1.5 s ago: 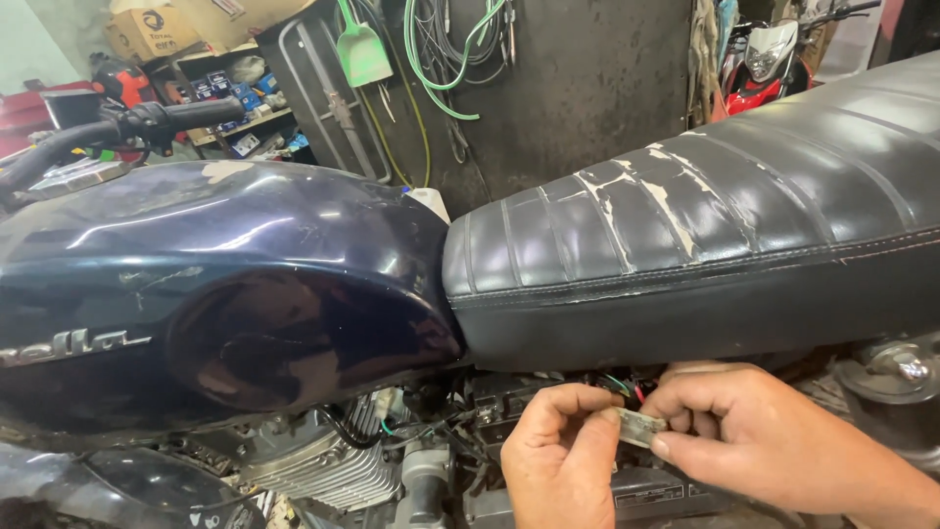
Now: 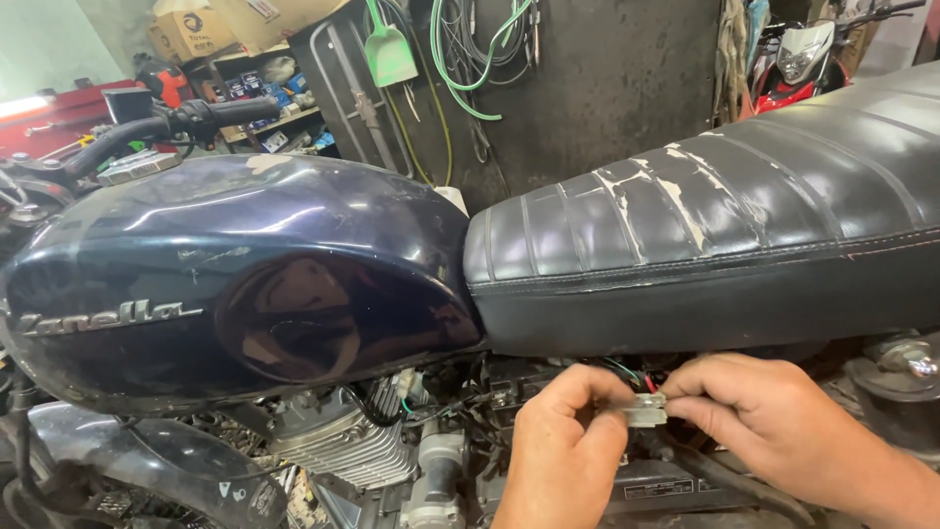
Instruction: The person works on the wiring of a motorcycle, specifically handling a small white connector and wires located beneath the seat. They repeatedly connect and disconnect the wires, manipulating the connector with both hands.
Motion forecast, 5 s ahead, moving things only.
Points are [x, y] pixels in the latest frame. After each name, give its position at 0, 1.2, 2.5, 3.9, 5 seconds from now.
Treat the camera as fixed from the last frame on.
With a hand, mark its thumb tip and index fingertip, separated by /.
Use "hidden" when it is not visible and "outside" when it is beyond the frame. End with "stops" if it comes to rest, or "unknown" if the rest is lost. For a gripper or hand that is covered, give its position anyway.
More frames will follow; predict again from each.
left hand: [611, 420]/[636, 407] [626, 408]/[635, 400] [628, 402]/[634, 394] [640, 415]/[646, 386] [653, 405]/[635, 385]
right hand: [678, 403]/[667, 404] [670, 408]/[681, 421] [669, 396]/[654, 409] [676, 404]/[655, 417] [672, 397]/[656, 405]

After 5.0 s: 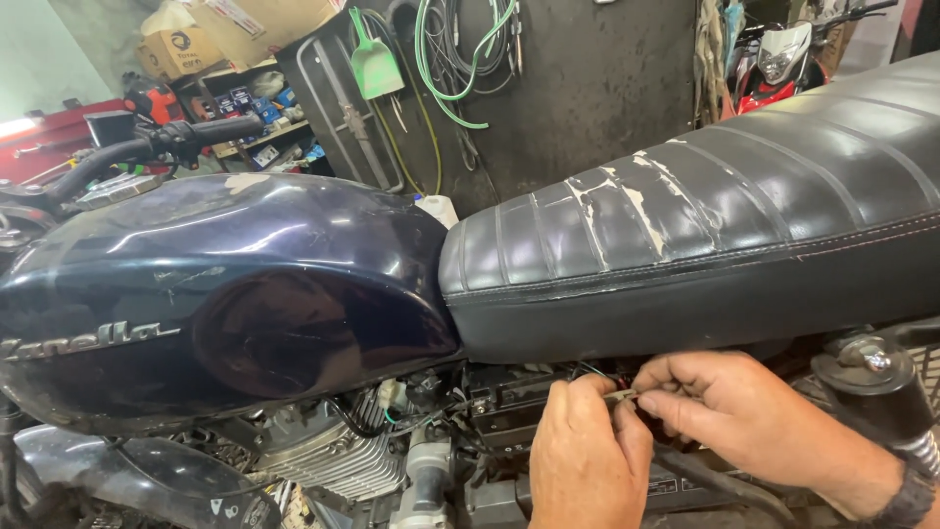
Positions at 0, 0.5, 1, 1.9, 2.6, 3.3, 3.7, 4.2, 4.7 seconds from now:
left hand: [626, 408]/[609, 389] [628, 407]/[611, 386] [626, 407]/[611, 388] [612, 419]/[617, 407] [580, 416]/[571, 376] [572, 403]/[585, 398] [568, 398]/[582, 395] [585, 403]/[580, 395] [585, 400]/[577, 399]

